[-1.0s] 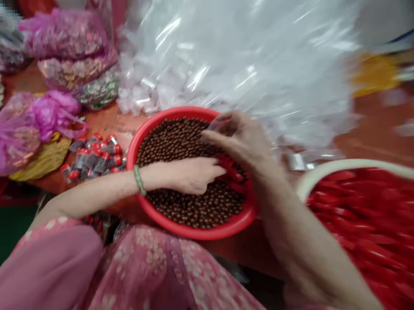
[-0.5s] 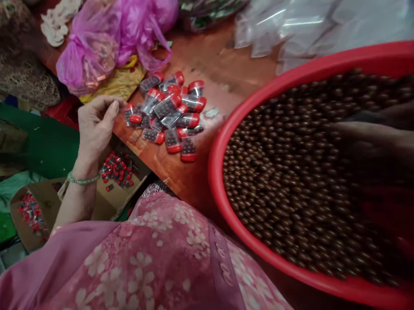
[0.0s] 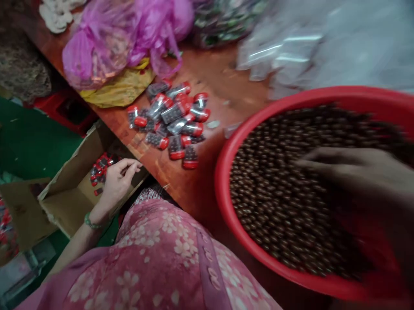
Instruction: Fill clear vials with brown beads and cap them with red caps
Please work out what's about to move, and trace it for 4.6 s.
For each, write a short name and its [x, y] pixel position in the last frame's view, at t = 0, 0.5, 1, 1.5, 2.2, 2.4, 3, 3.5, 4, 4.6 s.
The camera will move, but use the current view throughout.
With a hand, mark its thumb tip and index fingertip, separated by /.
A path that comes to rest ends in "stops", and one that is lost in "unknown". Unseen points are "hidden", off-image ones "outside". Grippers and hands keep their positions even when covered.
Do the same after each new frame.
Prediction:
clear plastic vial: [365, 165] [314, 172] [359, 145] [396, 164] outside outside outside [392, 160] [358, 169] [347, 158]
red plastic cap: hidden hidden hidden hidden hidden hidden hidden outside [356, 200] [397, 195]
left hand: [138, 163]/[142, 166] [293, 180]/[324, 154] [381, 165]/[393, 157] outside/[412, 172] outside outside outside/[409, 192] outside/[385, 163] [404, 204]/[360, 174] [387, 196]/[349, 171]

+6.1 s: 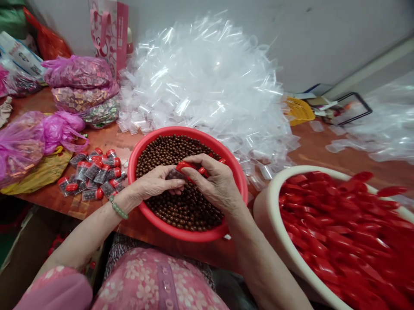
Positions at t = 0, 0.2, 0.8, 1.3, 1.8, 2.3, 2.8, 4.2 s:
clear plastic vial: [176, 175] [178, 175] [172, 173] [175, 175] [117, 168] hidden hidden hidden
red plastic cap: [186, 167] [184, 165] [176, 167] [179, 168] [122, 161] hidden hidden hidden
left hand: [193, 184]/[187, 181] [195, 184]/[185, 186] [189, 178]/[180, 185] [191, 180]/[181, 186] [130, 168]/[128, 165] [160, 169]/[160, 157] [140, 119]/[142, 120] [163, 135]/[163, 108]
right hand: [184, 168]/[182, 164] [184, 166]/[184, 163] [165, 190]/[172, 161] [169, 184]/[175, 162] [210, 176]/[207, 162] [194, 176]/[186, 171] [195, 175]/[191, 171] [185, 124]/[202, 112]

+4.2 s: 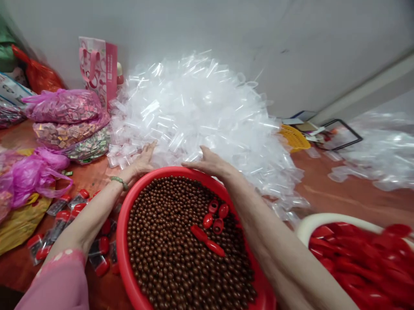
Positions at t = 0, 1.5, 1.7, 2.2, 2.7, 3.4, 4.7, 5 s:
bunch of empty clear vials: hidden [190, 186] [184, 188] [182, 194] [183, 198] stops
clear plastic vial: hidden hidden hidden hidden hidden [208, 265] [175, 265] [176, 273]
red plastic cap: [207, 240] [207, 240] [207, 240] [207, 240] [207, 240] [207, 240] [200, 234] [225, 258]
left hand: [158, 172]/[157, 142] [189, 206]/[194, 172] [177, 207]/[187, 177] [166, 197]/[179, 183] [170, 223]/[172, 187] [168, 273]/[173, 245] [195, 290]/[184, 256] [194, 297]/[183, 267]
right hand: [182, 163]/[199, 147] [211, 193]/[208, 175] [197, 196]/[194, 174] [218, 200]/[209, 190] [190, 258]/[187, 231] [216, 273]/[216, 279] [205, 241]/[198, 235] [214, 266]/[214, 257]

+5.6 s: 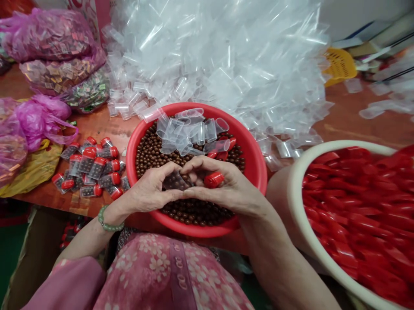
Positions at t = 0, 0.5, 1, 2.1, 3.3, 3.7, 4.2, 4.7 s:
clear plastic vial: [176, 181] [174, 180] [184, 181] [176, 176] [178, 183] [178, 185] [178, 186] [178, 190]
red plastic cap: [214, 179] [217, 178] [214, 170] [202, 188] [183, 173] [179, 175] [178, 178] [176, 173]
left hand: [189, 194]/[186, 183] [192, 193]/[183, 181] [208, 189]/[196, 180] [197, 184]/[189, 176] [202, 193]/[197, 186] [203, 196]/[197, 192] [200, 197]/[200, 193] [182, 173]/[192, 190]
right hand: [183, 192]/[185, 178] [191, 188]/[197, 177] [229, 153]/[216, 151] [198, 193]/[192, 186] [183, 182]/[187, 171] [175, 194]/[180, 167] [170, 199]/[178, 167] [169, 195]/[174, 165]

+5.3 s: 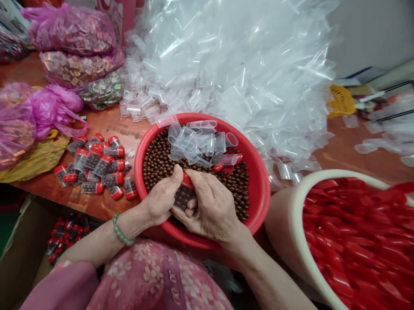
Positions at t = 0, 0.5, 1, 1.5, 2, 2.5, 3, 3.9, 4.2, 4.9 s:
clear plastic vial: [184, 195] [140, 171] hidden hidden hidden hidden hidden hidden hidden hidden
red plastic cap: [188, 180] [147, 163] hidden hidden hidden hidden hidden hidden hidden hidden
clear plastic vial: hidden hidden [220, 159] [214, 183] [196, 184] [198, 182] [194, 181] [184, 173] [188, 176] [190, 183]
red plastic cap: hidden hidden hidden [227, 160] [227, 160] [227, 160] [227, 160] [226, 163] [221, 161] [225, 179]
left hand: [180, 163]/[189, 203] [151, 167]/[154, 159] [120, 144]/[114, 123] [180, 190]/[174, 166] [182, 188]/[182, 165] [198, 191]/[203, 171] [197, 189]/[205, 183] [193, 178]/[194, 175] [199, 183]/[195, 179] [207, 194]/[198, 188]
right hand: [170, 202]/[182, 171] [206, 182]/[204, 163] [226, 162]/[227, 159] [224, 190]/[217, 192] [197, 193]/[186, 180] [200, 194]/[188, 178] [201, 187]/[201, 184] [222, 170]/[221, 171] [212, 165]/[218, 164] [214, 178]/[220, 164]

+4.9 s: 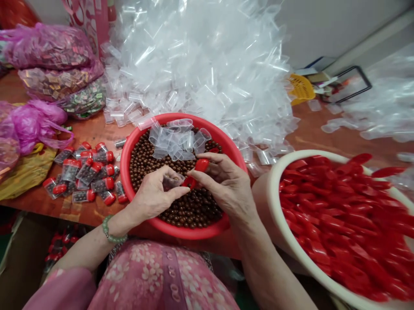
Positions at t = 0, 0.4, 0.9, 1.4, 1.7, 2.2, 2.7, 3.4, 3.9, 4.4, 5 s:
clear plastic vial: [173, 180] [169, 181] [160, 175] [169, 182] [170, 182] [170, 183] [167, 181] [166, 193] [171, 193] [159, 196] [162, 198]
red plastic cap: [197, 172] [187, 179] [180, 182] [174, 166] [172, 170] [171, 174] [165, 171] [160, 173] [170, 179] [163, 180] [164, 177]
left hand: [188, 189]/[180, 185] [188, 192]/[179, 184] [184, 189]/[171, 181] [188, 194]/[181, 188] [190, 191]/[180, 189] [188, 192]/[177, 194] [185, 186]/[176, 194] [170, 171]/[176, 199] [173, 167]/[176, 184] [160, 175]/[167, 190] [161, 172]/[171, 188]
right hand: [192, 173]/[196, 159] [193, 168]/[194, 164] [182, 187]/[184, 176] [179, 170]/[177, 158] [178, 176]/[173, 165] [177, 179]/[173, 173] [158, 200]/[168, 160] [159, 198]/[162, 168] [161, 200]/[166, 171] [156, 205]/[161, 170] [165, 202]/[161, 173]

